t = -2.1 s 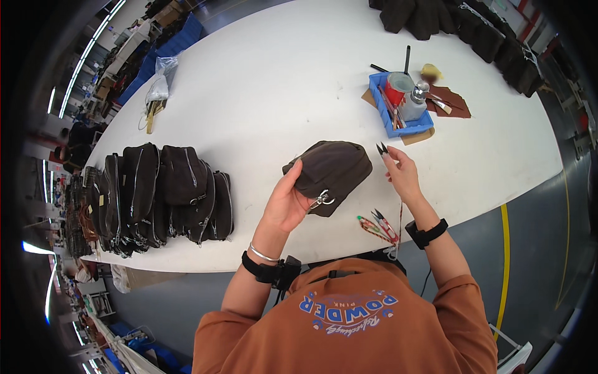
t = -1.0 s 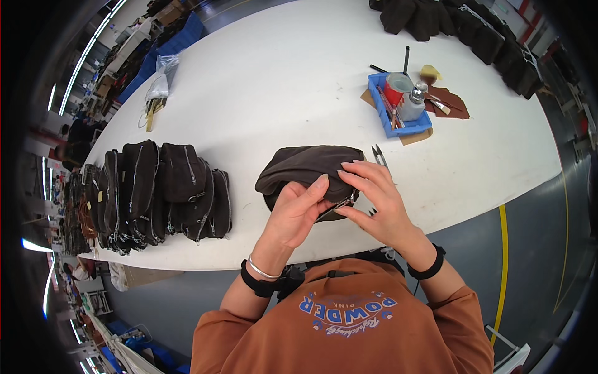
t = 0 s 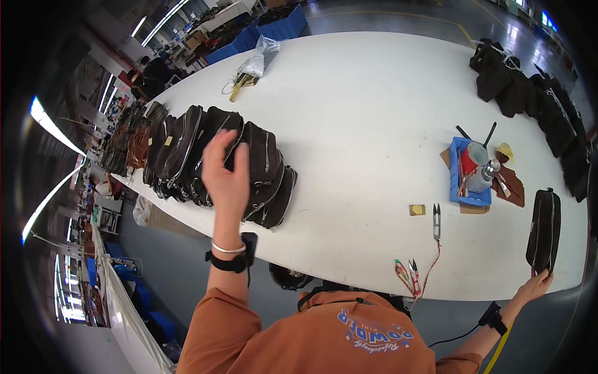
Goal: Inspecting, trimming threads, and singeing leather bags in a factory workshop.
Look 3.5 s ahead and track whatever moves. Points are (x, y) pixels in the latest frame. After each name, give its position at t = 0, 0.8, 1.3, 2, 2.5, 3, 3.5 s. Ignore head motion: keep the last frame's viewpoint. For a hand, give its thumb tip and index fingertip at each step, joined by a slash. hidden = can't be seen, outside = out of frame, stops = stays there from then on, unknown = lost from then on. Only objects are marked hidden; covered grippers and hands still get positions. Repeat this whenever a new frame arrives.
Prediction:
dark brown zippered pouch: (544, 232) (533, 227) (536, 225) (522, 218) stops
dark brown zippered pouch with yellow sticker: (221, 126) (170, 129) (371, 204) (388, 214) (380, 217) (384, 228) (394, 253)
left hand: (246, 150)/(236, 136) (148, 172)/(151, 164) (342, 211)/(345, 205) (367, 210)/(357, 208) (359, 216)/(365, 194) (365, 222)/(367, 199) (367, 253)/(386, 226)
right hand: (547, 269)/(548, 266) (545, 247)/(534, 249) (542, 246)/(547, 256) (393, 244)/(414, 203) (375, 241)/(400, 196) (401, 235)/(405, 219) (396, 229)/(397, 223)

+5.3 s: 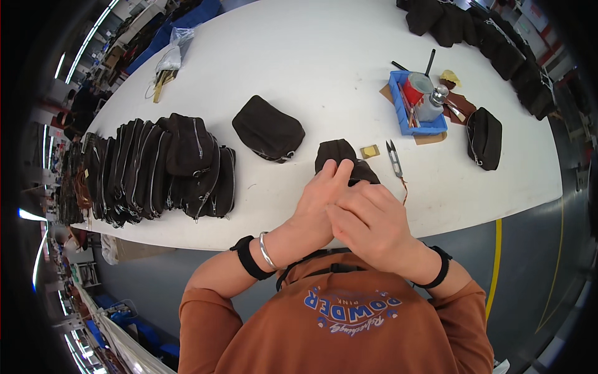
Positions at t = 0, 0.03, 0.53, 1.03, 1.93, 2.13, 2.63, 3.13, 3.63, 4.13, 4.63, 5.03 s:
dark brown zippered pouch with yellow sticker: (344, 164) (344, 163) (345, 161) (326, 181) (300, 170) (303, 174) (340, 211) (347, 224) (343, 221) (338, 231) stops
left hand: (354, 204)/(359, 188) (355, 205)/(359, 189) (351, 203)/(356, 191) (306, 184)/(312, 187) (301, 193)/(305, 193) (301, 196)/(307, 186) (331, 220)/(295, 203) (336, 229)/(317, 206) (332, 224)/(327, 212) (335, 239)/(333, 234) (338, 236)/(329, 225) (345, 241)/(341, 225)
right hand: (344, 219)/(338, 211) (344, 219)/(337, 210) (355, 233)/(340, 214) (342, 208)/(346, 174) (323, 204)/(323, 181) (328, 204)/(327, 181) (352, 228)/(347, 215) (353, 249)/(347, 243) (350, 236)/(348, 231) (353, 223)/(353, 222) (350, 238)/(348, 232) (349, 239)/(349, 235)

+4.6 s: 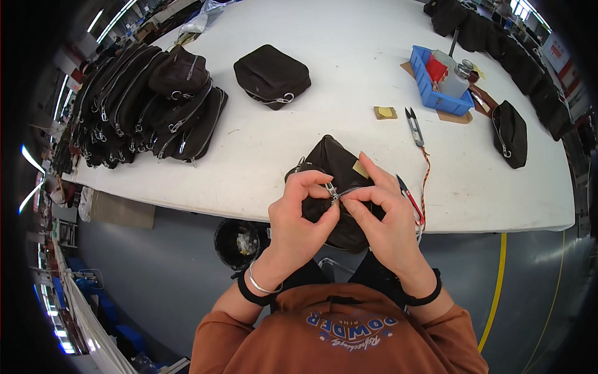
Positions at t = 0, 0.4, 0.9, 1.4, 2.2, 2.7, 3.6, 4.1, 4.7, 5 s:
dark brown zippered pouch with yellow sticker: (336, 187) (336, 188) (337, 188) (338, 192) (353, 190) (345, 197) (307, 145) (334, 187) stops
red thread snips: (409, 197) (409, 197) (409, 197) (409, 197) (409, 197) (407, 192) (441, 171) (447, 181) stops
left hand: (332, 204)/(321, 177) (341, 210)/(340, 174) (338, 211)/(331, 179) (342, 206)/(330, 174) (343, 215)/(339, 175) (282, 209)/(298, 198) (299, 180)/(312, 163) (316, 185)/(342, 181) (317, 199)/(343, 218) (340, 223)/(351, 218)
right hand: (349, 206)/(348, 197) (348, 209)/(348, 203) (351, 205)/(356, 205) (355, 205)/(358, 204) (321, 271)/(314, 249) (412, 205)/(413, 192) (442, 191)/(441, 174) (376, 186)/(376, 160) (377, 203)/(378, 184) (351, 239)/(373, 224)

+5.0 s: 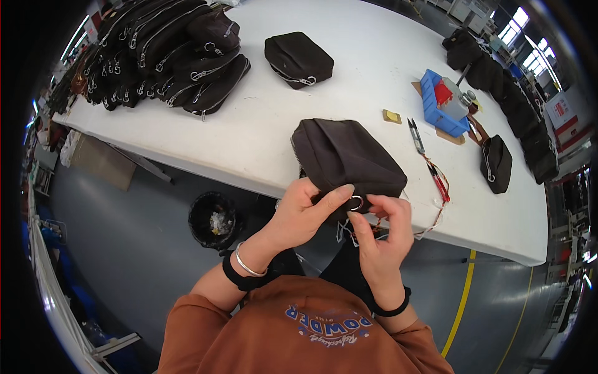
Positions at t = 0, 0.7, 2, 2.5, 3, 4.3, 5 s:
dark brown zippered pouch with yellow sticker: (348, 164) (327, 142) (310, 188) (335, 152) (318, 151) (317, 167) (322, 173)
left hand: (347, 192)/(355, 192) (334, 158)/(339, 166) (261, 174)/(290, 169) (290, 193)/(320, 186) (324, 204)/(327, 188) (273, 172)/(289, 168) (292, 198)/(305, 188)
right hand: (351, 212)/(375, 200) (354, 170)/(347, 176) (348, 224)/(360, 190) (383, 191)/(402, 150) (365, 185)/(382, 157) (370, 186)/(378, 170) (340, 205)/(349, 201)

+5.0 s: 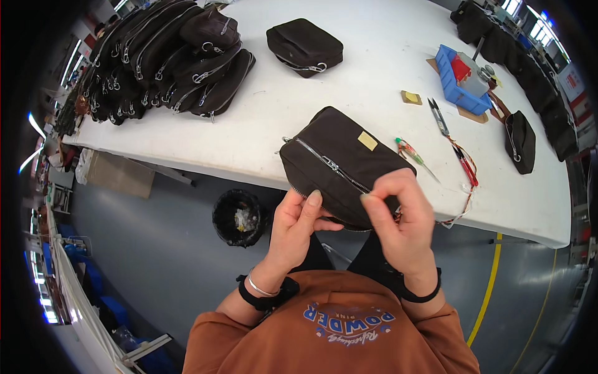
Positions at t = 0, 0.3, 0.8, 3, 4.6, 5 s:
dark brown zippered pouch with yellow sticker: (344, 166) (346, 165) (339, 153) (342, 146) stops
left hand: (314, 195)/(326, 183) (321, 191)/(330, 184) (311, 173)/(324, 159) (336, 174)/(348, 163) (293, 203)/(310, 213) (306, 223)/(311, 225)
right hand: (365, 201)/(375, 196) (363, 211)/(366, 201) (348, 185)/(355, 183) (365, 238)/(372, 233) (341, 212)/(322, 195) (325, 235)/(318, 197)

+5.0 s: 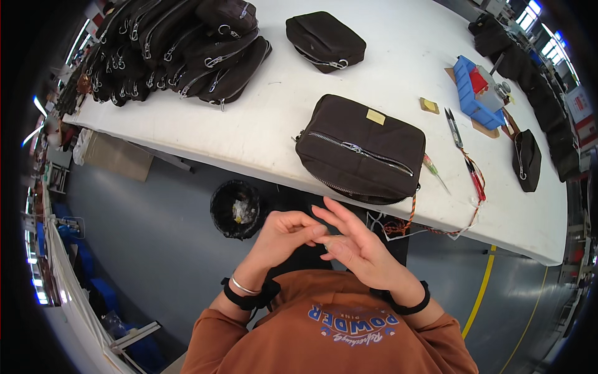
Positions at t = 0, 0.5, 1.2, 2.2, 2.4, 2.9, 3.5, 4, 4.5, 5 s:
dark brown zippered pouch with yellow sticker: (362, 149) (362, 149) (369, 131) (336, 149) (340, 151) (338, 153) (349, 147) (348, 153) (355, 163) (320, 126)
left hand: (315, 224)/(319, 226) (185, 193)/(171, 177) (318, 159)/(298, 102) (309, 184)/(276, 143) (304, 198)/(283, 150) (248, 169)/(249, 149) (295, 184)/(268, 135) (295, 184)/(261, 132) (327, 179)/(324, 171) (282, 137)/(280, 146)
right hand: (338, 240)/(332, 199) (430, 178)/(430, 153) (421, 159)/(430, 132) (389, 194)/(399, 162) (393, 195)/(402, 167) (405, 169)/(407, 148) (404, 188)/(434, 143) (401, 190)/(423, 144) (401, 188)/(417, 141) (430, 176)/(435, 164)

